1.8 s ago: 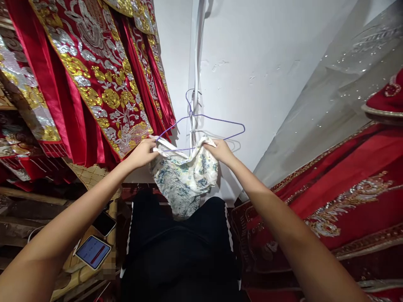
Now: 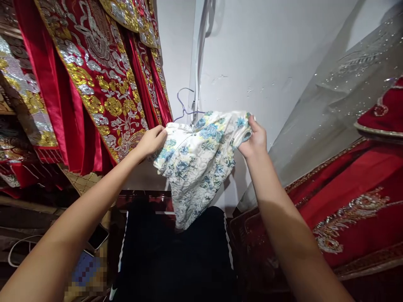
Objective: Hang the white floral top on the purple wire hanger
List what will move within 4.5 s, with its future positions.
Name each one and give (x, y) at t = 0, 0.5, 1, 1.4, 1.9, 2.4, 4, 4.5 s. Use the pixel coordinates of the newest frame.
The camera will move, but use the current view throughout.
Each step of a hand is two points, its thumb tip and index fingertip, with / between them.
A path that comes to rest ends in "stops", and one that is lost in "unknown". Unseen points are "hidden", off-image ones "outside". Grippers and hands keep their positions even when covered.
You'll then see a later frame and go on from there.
white floral top: (196, 159) (158, 208) (189, 166) (192, 177) (184, 174) (192, 172) (199, 196) (195, 191)
purple wire hanger: (191, 117) (167, 150) (214, 123) (197, 136) stops
left hand: (168, 131)/(166, 137) (168, 114)/(177, 140) (160, 140)/(171, 136) (175, 172)/(171, 166) (169, 178)/(163, 172) (188, 197)/(190, 199) (190, 171)/(190, 173) (191, 186)/(188, 186)
right hand: (247, 116)/(229, 116) (191, 182)/(191, 149) (213, 141)/(225, 120) (195, 163)/(194, 139) (187, 187)/(186, 198) unknown

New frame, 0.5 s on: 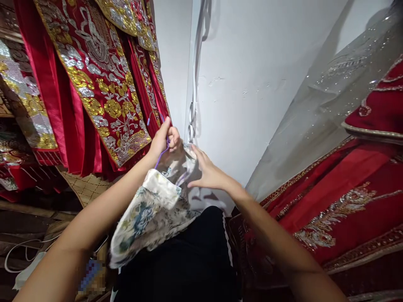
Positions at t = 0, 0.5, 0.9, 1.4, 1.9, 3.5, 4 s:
white floral top: (159, 208) (188, 167) (191, 177) (183, 174) (190, 173) (199, 196) (194, 190)
purple wire hanger: (166, 151) (211, 124) (195, 136) stops
left hand: (167, 116)/(176, 141) (159, 141)/(170, 137) (175, 173)/(170, 167) (169, 178)/(162, 173) (188, 197)/(189, 199) (189, 171)/(189, 173) (190, 186)/(187, 186)
right hand: (190, 182)/(190, 149) (211, 142)/(222, 121) (194, 163)/(193, 140) (186, 187)/(185, 198) unknown

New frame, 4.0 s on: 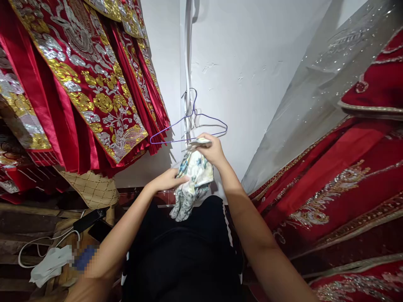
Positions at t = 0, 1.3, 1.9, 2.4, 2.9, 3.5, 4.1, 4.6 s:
white floral top: (193, 180) (195, 167) (203, 160) (165, 195) (146, 181) (188, 170) (191, 165) (180, 166)
purple wire hanger: (191, 125) (195, 122) (198, 109) (174, 136) (161, 124) (187, 119) (181, 122) (181, 122)
left hand: (188, 176)/(186, 177) (163, 133)/(169, 132) (179, 118)/(180, 113) (191, 120)/(177, 139) (140, 86)/(166, 110) (148, 136)/(146, 131) (185, 176)/(182, 170) (188, 192)/(182, 182)
right hand: (195, 147)/(195, 142) (227, 137)/(232, 130) (231, 114)/(227, 119) (194, 169)/(189, 129) (188, 139)/(184, 114) (213, 137)/(211, 113) (183, 142)/(171, 134) (184, 186)/(191, 193)

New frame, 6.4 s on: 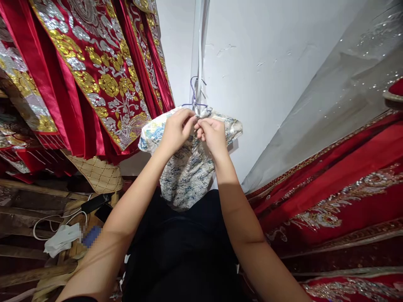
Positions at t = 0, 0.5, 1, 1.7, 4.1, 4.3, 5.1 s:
white floral top: (188, 156) (187, 160) (200, 189) (191, 170) (184, 180) (184, 216) (192, 152)
purple wire hanger: (194, 105) (194, 105) (194, 105) (194, 105) (171, 130) (191, 139) (201, 100)
left hand: (196, 116)/(197, 119) (151, 146)/(157, 153) (217, 160)/(218, 164) (173, 177)/(164, 179) (181, 124)/(177, 134) (208, 129)/(207, 141) (170, 140)/(167, 134)
right hand: (196, 122)/(194, 129) (196, 164)/(195, 171) unknown

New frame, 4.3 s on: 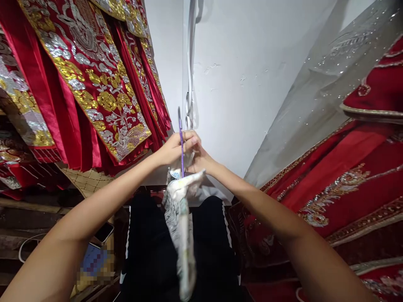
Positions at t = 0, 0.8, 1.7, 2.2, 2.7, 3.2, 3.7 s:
white floral top: (181, 225) (187, 160) (182, 167) (189, 162) (188, 166) stops
purple wire hanger: (182, 151) (192, 114) (193, 127) stops
left hand: (199, 140)/(199, 151) (166, 150)/(163, 144) (174, 178)/(156, 169) (186, 189)/(188, 191) (186, 147)/(187, 135) (172, 119)/(173, 123) (177, 159)/(176, 163)
right hand: (181, 165)/(179, 138) (206, 139)/(213, 110) (192, 181)/(193, 189) (192, 158)/(192, 167) (193, 132)/(192, 140) (191, 147)/(189, 154) (194, 175)/(195, 182)

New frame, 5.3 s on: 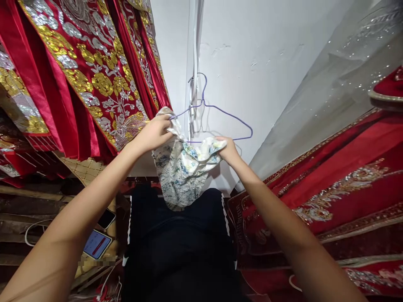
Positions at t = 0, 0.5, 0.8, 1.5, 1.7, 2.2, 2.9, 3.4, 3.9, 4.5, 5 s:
white floral top: (184, 166) (190, 165) (197, 160) (193, 159) (201, 150) (184, 209) (183, 154) (185, 151) (182, 163) (181, 157) (189, 155)
purple wire hanger: (205, 119) (201, 116) (197, 112) (195, 109) (207, 93) (182, 138) (188, 104) (186, 96) (188, 117) stops
left hand: (171, 132)/(170, 134) (167, 120)/(173, 120) (165, 117)/(167, 118) (162, 113)/(162, 113) (173, 103)/(174, 97) (195, 122)/(182, 142) (131, 113)/(153, 118) (158, 149)/(160, 144) (166, 164)/(170, 162) (173, 173)/(156, 163) (187, 180)/(187, 183)
right hand: (214, 146)/(212, 147) (230, 143)/(237, 123) (242, 126)/(241, 132) (234, 129)/(227, 129) (248, 124)/(240, 121) (202, 172)/(198, 148) (206, 116)/(209, 93) (204, 105)/(212, 87) (207, 142)/(221, 124) (186, 171)/(187, 183) (190, 164)/(194, 172)

